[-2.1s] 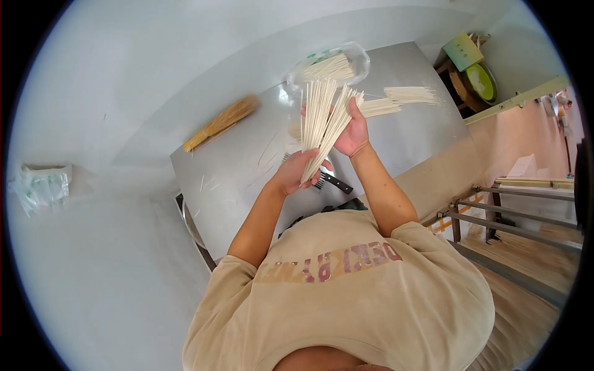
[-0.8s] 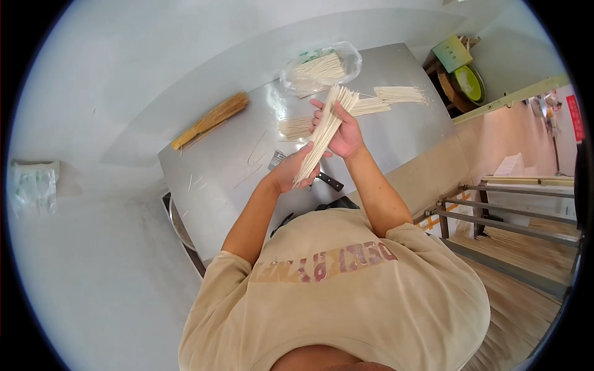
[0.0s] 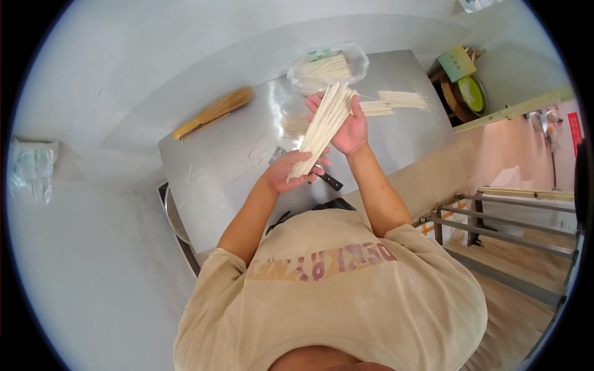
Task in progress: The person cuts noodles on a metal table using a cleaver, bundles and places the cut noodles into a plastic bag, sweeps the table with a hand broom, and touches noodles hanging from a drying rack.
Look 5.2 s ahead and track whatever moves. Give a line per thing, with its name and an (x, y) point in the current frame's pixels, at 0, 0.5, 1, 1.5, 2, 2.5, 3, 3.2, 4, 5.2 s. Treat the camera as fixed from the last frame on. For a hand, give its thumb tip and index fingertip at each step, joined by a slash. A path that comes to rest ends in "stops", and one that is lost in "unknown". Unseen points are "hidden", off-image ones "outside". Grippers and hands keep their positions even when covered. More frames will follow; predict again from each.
bundle of cut noodles: (324, 126) (323, 122) (318, 122) (325, 70) (328, 64) hidden hidden hidden hidden hidden
bundle of cut noodles: (298, 125) (298, 125) (298, 125) (298, 125) (298, 125) (298, 125) (316, 126) (316, 140) (321, 132) (315, 131)
cleaver with black handle: (316, 171) (316, 171) (316, 171) (316, 171) (316, 171) (309, 175) (354, 178) (347, 172) (343, 168) (343, 168)
left hand: (307, 153)/(326, 152) (305, 140)/(328, 148) (274, 130)/(290, 129) (256, 183)/(261, 183) (274, 177)/(273, 178) (305, 139)/(296, 123) (315, 127)/(318, 120) (318, 139)/(319, 135) (320, 137)/(321, 126) (312, 145)/(322, 149)
right hand: (357, 96)/(321, 94) (358, 92)/(322, 89) (324, 96)/(323, 105) (330, 59)/(328, 61) (339, 67)/(335, 69) (323, 179)/(319, 166) (360, 185)/(358, 185) (351, 179)/(348, 178) (323, 118)/(322, 114) (342, 97)/(308, 103)

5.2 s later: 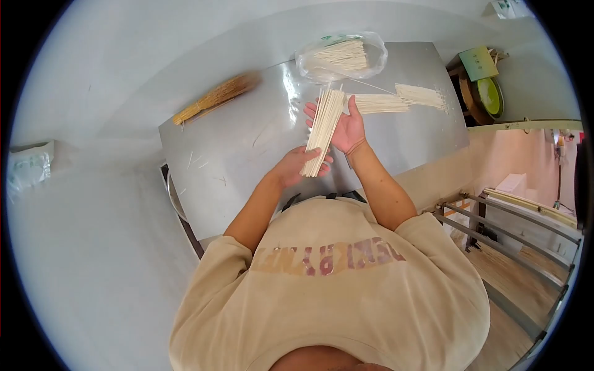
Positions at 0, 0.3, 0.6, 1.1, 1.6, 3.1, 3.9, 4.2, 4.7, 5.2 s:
bundle of cut noodles: (323, 131) (323, 131) (321, 127) (328, 137) (326, 134) (339, 50) hidden hidden hidden hidden
bundle of cut noodles: (378, 104) (378, 104) (378, 104) (378, 104) (378, 104) (378, 104) (378, 104) (378, 104) (378, 100) (370, 121)
cleaver with black handle: (350, 162) (350, 162) (350, 162) (350, 162) (350, 162) (350, 162) (353, 149) (382, 162) (396, 149) (395, 136)
left hand: (319, 148)/(329, 151) (320, 150)/(325, 150) (317, 146)/(325, 150) (331, 158)/(340, 157) (319, 148)/(338, 153) (263, 133)/(277, 134) (328, 135)/(328, 137) (368, 119)/(360, 101) (374, 102)/(374, 98) (366, 127)/(365, 120)
right hand: (356, 96)/(317, 99) (358, 97)/(319, 98) (357, 97)/(319, 98) (351, 98)/(318, 100) (339, 98)/(320, 97) (345, 37)/(336, 38) (368, 168)/(372, 156) (395, 173)/(397, 173) (408, 160)/(405, 156) (408, 148)/(403, 144)

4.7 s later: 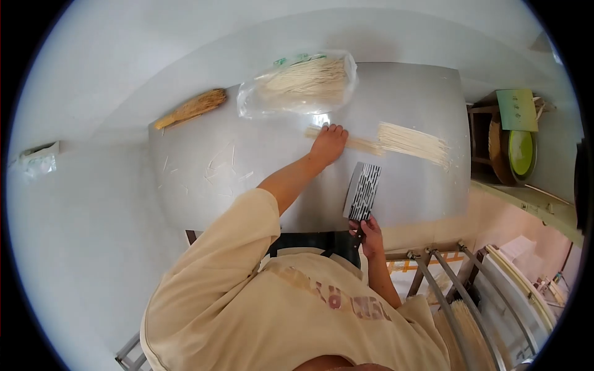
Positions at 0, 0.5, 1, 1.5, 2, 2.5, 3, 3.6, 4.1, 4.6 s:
bundle of cut noodles: (345, 141) (329, 166) (298, 197) (305, 191) (291, 193) (248, 210) (274, 205) (268, 198) (273, 188) (276, 179)
left hand: (339, 143)/(342, 138) (322, 172)/(323, 164) (313, 200)/(314, 207) (275, 198)/(268, 173) (282, 212)/(277, 194) (261, 216)/(263, 224) (274, 225)/(272, 219) (262, 213)/(281, 216) (270, 208)/(284, 209) (268, 204)/(276, 215)
right hand: (364, 222)/(363, 214) (363, 211)/(361, 203) (339, 188)/(335, 175) (305, 174)/(305, 182) (305, 159)/(298, 178) (278, 183)/(291, 175) (292, 175)/(280, 175) (316, 169)/(275, 161) (311, 161)/(279, 153) (302, 162)/(293, 151)

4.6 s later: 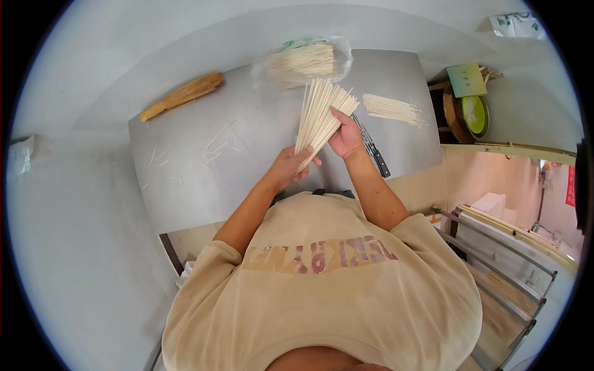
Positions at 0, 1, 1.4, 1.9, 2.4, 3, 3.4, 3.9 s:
bundle of cut noodles: (319, 121) (316, 118) (315, 120) (307, 132) (263, 134) (303, 115) (322, 131) (318, 130)
single noodle strand: hidden hidden hidden (355, 100) (317, 151) hidden hidden hidden
left hand: (312, 145)/(316, 158) (308, 145)/(311, 152) (309, 147)/(310, 152) (296, 163)/(296, 166) (257, 168)/(260, 172) (297, 151)/(299, 156) (307, 151)/(317, 155) (306, 149)/(313, 148)
right hand: (335, 108)/(321, 104) (329, 113)/(325, 105) (330, 113)/(325, 107) (356, 102)/(352, 103) (322, 125)/(326, 130) (341, 100)/(304, 100) (353, 102)/(318, 94) (348, 101)/(315, 95)

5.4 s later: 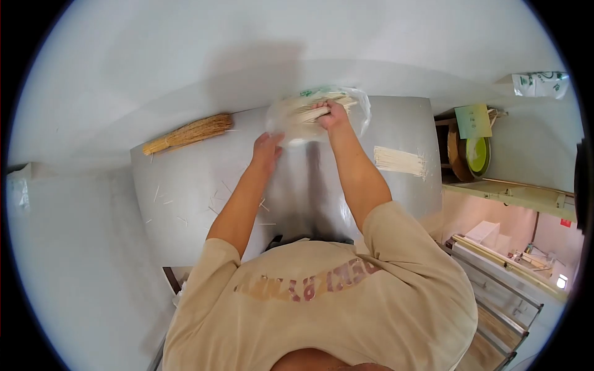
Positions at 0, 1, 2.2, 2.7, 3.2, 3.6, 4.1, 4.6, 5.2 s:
bundle of cut noodles: (400, 160) (400, 160) (399, 172) (393, 172) (384, 177) (380, 193) (378, 197) (370, 195) (363, 205)
cleaver with black handle: hidden (371, 196) (404, 200) (404, 208) (400, 199) (406, 199) stops
left hand: (276, 130)/(273, 131) (300, 175)/(288, 163) (386, 179)/(389, 172) (382, 181)/(385, 173) (373, 185)/(373, 182) (385, 207)/(382, 212) (331, 214)/(325, 193) (359, 230)/(357, 224) (352, 226)/(357, 222)
right hand: (326, 101)/(326, 102) (379, 214)/(384, 207) (402, 213)/(399, 208) (403, 222)/(400, 217) (405, 207)/(402, 202) (400, 195)/(394, 186) (380, 187)/(376, 198) (399, 183)/(373, 180) (404, 182)/(371, 172)

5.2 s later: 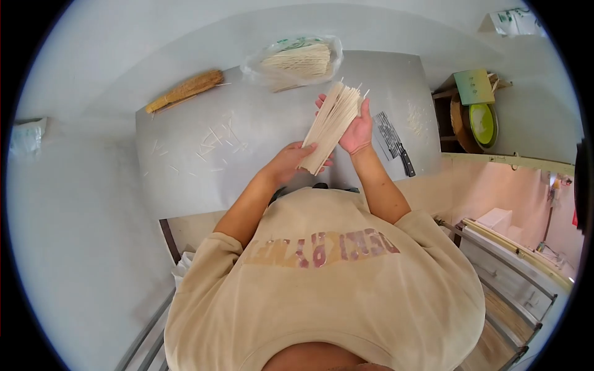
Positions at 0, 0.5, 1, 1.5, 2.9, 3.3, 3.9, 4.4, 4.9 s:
bundle of cut noodles: (330, 126) (334, 110) (338, 124) (337, 125) (335, 112) (330, 110) stops
left hand: (317, 143)/(327, 146) (329, 147)/(327, 152) (331, 142)/(333, 149) (321, 134)/(328, 139) (321, 134)/(322, 138) (317, 133)/(316, 132) (314, 133)/(312, 134) stops
right hand: (371, 98)/(334, 91) (370, 93)/(334, 85) (355, 96)/(332, 88) (345, 107)/(333, 90) (338, 110)/(333, 98) (336, 109)/(331, 98) (351, 101)/(348, 100) (338, 108)/(335, 112) (333, 111)/(336, 118)

